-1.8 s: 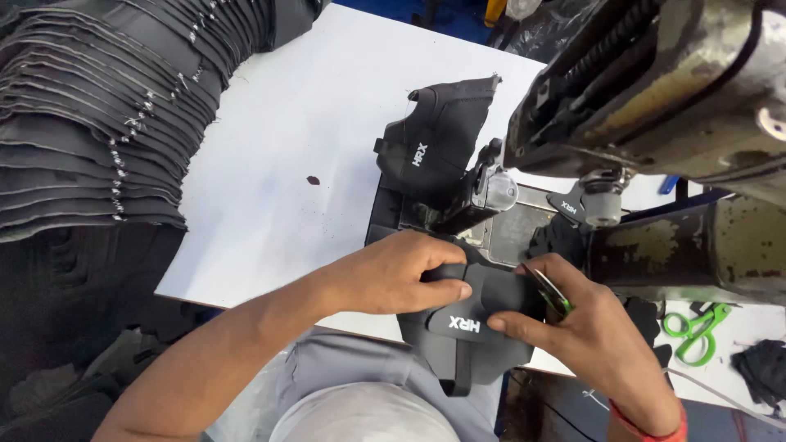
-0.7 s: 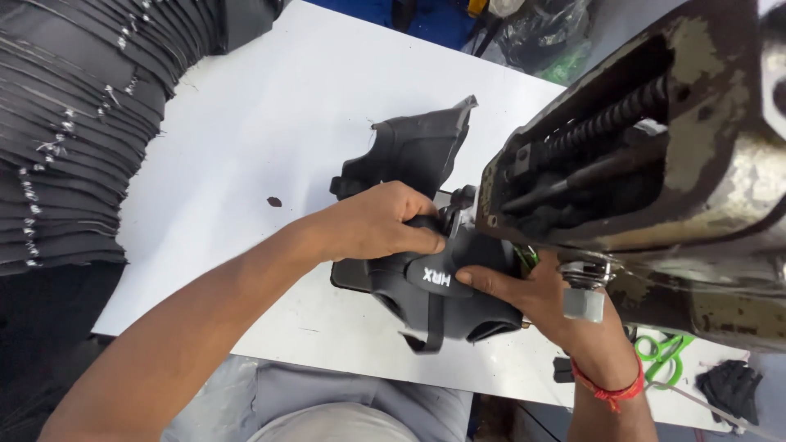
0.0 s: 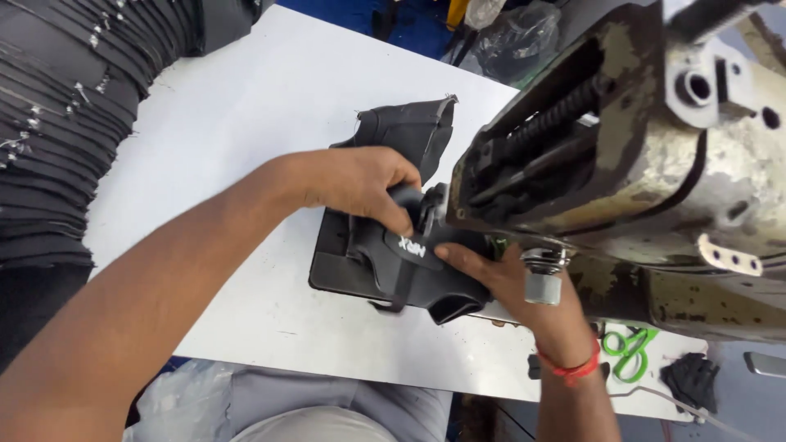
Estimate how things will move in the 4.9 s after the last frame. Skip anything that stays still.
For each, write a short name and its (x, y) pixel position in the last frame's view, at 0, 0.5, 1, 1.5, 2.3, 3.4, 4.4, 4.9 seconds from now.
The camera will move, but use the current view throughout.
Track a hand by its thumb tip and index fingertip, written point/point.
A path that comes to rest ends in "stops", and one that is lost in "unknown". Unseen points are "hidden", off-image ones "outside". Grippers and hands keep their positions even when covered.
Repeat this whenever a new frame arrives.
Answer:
black shoe upper: (403, 133) (403, 133) (403, 133) (403, 133) (403, 133) (403, 133) (304, 153) (345, 147)
black shoe upper: (418, 255) (417, 242) (416, 242) (412, 245) (403, 220) (406, 228) (376, 311) (376, 311)
green-handled thread snips: (496, 246) (485, 247) (486, 248) (466, 262) (487, 281) (502, 273) (488, 331) (498, 310)
left hand: (403, 236)/(408, 221) (396, 172)/(393, 132) (410, 246)/(405, 190) (407, 234)/(416, 185) (400, 232)/(381, 185) (421, 181)/(409, 182) (307, 182)/(287, 165) (258, 252)/(247, 249)
right hand: (443, 256)/(457, 234) (480, 257)/(449, 225) (444, 242)/(461, 219) (446, 247)/(470, 242) (448, 265)/(467, 243) (473, 247)/(478, 234) (460, 328)/(491, 312) (358, 246)/(396, 231)

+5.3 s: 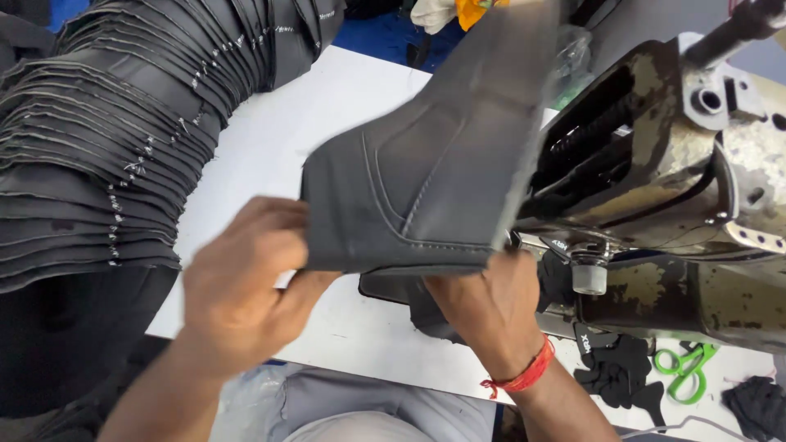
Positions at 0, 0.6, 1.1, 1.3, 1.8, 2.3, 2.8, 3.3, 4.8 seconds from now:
black shoe upper: (424, 172) (449, 121) stops
black shoe upper: (430, 309) (455, 272) (457, 279) (453, 280) (454, 283) (457, 280) (457, 275) stops
green-handled thread snips: (546, 297) (554, 277) (539, 262) (533, 263) (526, 257) (525, 254) (536, 274) (536, 268) (528, 263)
left hand: (347, 252)/(330, 237) (437, 293)/(457, 226) (452, 266)/(451, 240) (450, 252)/(447, 237) (453, 249)/(447, 240) (458, 264)/(454, 244) (457, 262)/(450, 242) (453, 257)/(448, 236) (422, 235)/(433, 227)
right hand: (423, 261)/(434, 246) (528, 284)/(521, 253) (507, 257)/(493, 245) (496, 272)/(496, 258) (482, 274)/(492, 277) (487, 270)/(497, 271) (488, 277)/(504, 254) (490, 258)/(501, 249) (486, 253)/(494, 249)

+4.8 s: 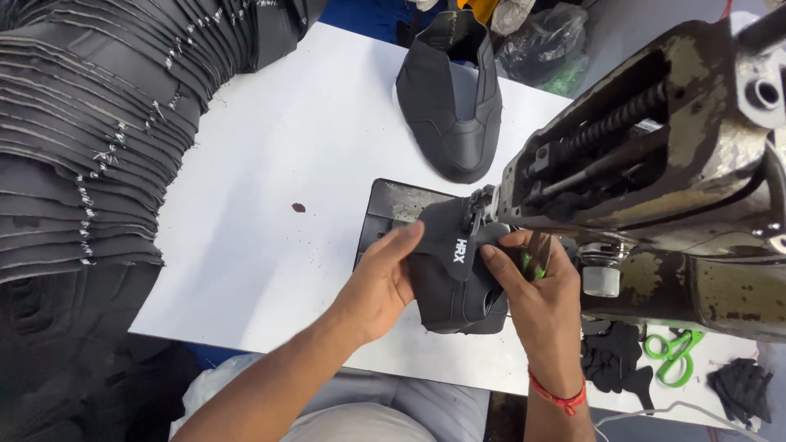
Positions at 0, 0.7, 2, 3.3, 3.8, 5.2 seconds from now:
black shoe upper: (457, 268) (459, 267) (461, 265) (461, 263) (459, 260) (460, 225)
green-handled thread snips: (533, 260) (533, 260) (547, 260) (552, 287) (546, 257) (541, 275)
left hand: (422, 231)/(433, 221) (452, 244)/(457, 232) (460, 250)/(460, 225) (461, 249)/(461, 223) (460, 244)/(461, 220) (470, 235)/(447, 185)
right hand: (489, 249)/(497, 245) (486, 253)/(492, 249) (504, 255)/(510, 247) (559, 239)/(536, 243) (504, 250)/(505, 233) (507, 258)/(509, 269)

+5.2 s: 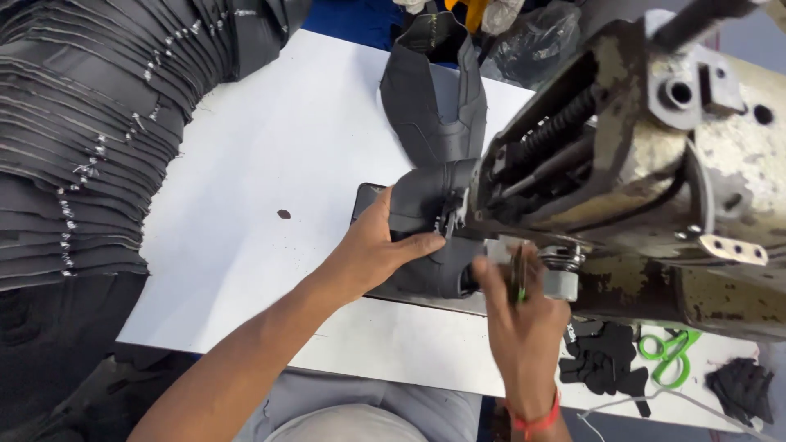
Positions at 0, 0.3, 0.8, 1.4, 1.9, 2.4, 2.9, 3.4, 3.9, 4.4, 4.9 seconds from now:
black shoe upper: (435, 231) (433, 236) (437, 237) (434, 218) (431, 208) (425, 207) (432, 206) (413, 231) (415, 249) (412, 244) (422, 248)
green-handled thread snips: (518, 280) (474, 327) (455, 343) (469, 313) (474, 296) (478, 293) (468, 300) (514, 312) (462, 323) (467, 300) (474, 298)
left hand: (442, 241)/(423, 191) (434, 254)/(435, 207) (433, 256)/(422, 192) (437, 236)/(425, 177) (438, 226)/(431, 172) (435, 225)/(414, 175) (432, 219)/(417, 162) (394, 255)/(394, 291) (433, 213)/(433, 176) (411, 259)/(418, 220) (419, 263)/(424, 218)
right hand: (483, 263)/(487, 274) (434, 308)/(460, 282) (428, 312)/(452, 280) (440, 287)/(459, 259) (453, 274)/(468, 242) (456, 271)/(467, 236) (450, 275)/(467, 240) (492, 278)/(504, 249) (455, 299)/(453, 261) (472, 281)/(459, 240) (477, 264)/(463, 241)

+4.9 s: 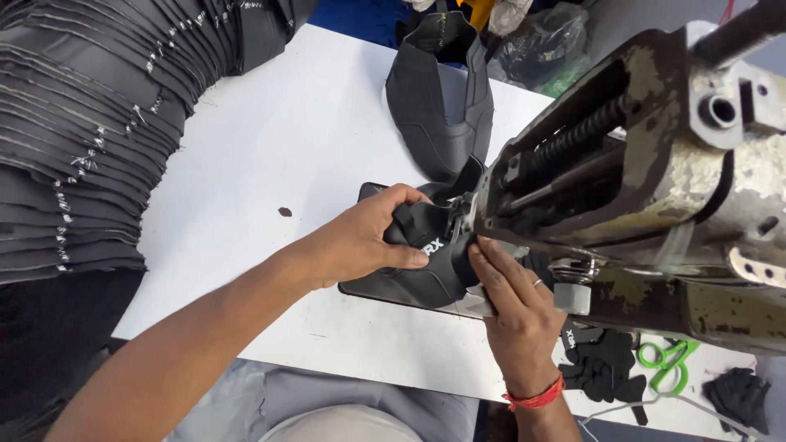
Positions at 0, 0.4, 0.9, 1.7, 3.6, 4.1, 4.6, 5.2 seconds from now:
black shoe upper: (427, 248) (439, 242) (435, 238) (432, 200) (441, 189) stops
green-handled thread snips: (481, 302) (489, 287) (487, 292) hidden (567, 296) hidden hidden (557, 335)
black HRX logo patch: hidden hidden hidden hidden hidden hidden (564, 250) (523, 332)
left hand: (427, 264)/(434, 219) (434, 258)/(429, 207) (442, 228)/(453, 180) (461, 192)/(492, 166) unknown
right hand: (485, 268)/(473, 244) (496, 259)/(479, 234) (504, 266)/(487, 240) (502, 278)/(491, 244) (559, 282)/(564, 274) (569, 247)/(567, 242) (577, 254)/(578, 255) (533, 334)/(529, 338)

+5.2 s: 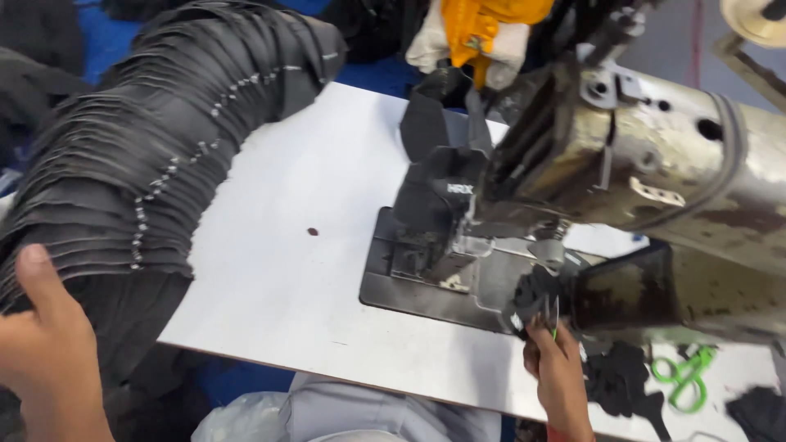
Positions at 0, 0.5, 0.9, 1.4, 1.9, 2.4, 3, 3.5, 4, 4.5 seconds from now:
green-handled thread snips: (553, 322) (456, 346) (456, 347) (462, 341) (482, 350) (578, 401) (626, 383) (534, 387) (529, 375) (527, 373)
black HRX logo patch: (522, 322) (426, 349) (423, 353) (431, 344) (449, 342) (536, 419) (580, 345) (465, 369) (462, 364) (461, 361)
black shoe upper: hidden (90, 324) (90, 328) (304, 341) (340, 276) (445, 374) (472, 347) (478, 341) (468, 338) (467, 340)
left hand: (81, 276)/(44, 275) (122, 312)/(12, 319) (10, 324)/outside (276, 316)/(292, 272) (364, 346)/(350, 313) (415, 400)/(416, 366) (460, 374)/(447, 326) (456, 355)/(453, 315) (452, 353)/(435, 333) (463, 343)/(448, 327)
right hand: (531, 323)/(528, 327) (441, 350)/(436, 349) (441, 352)/(435, 352) (447, 347)/(440, 341) (463, 351)/(457, 340) (539, 399)/(536, 404) (560, 372)/(557, 349) (488, 394)/(495, 371) (482, 374)/(503, 364) (488, 370)/(503, 363)

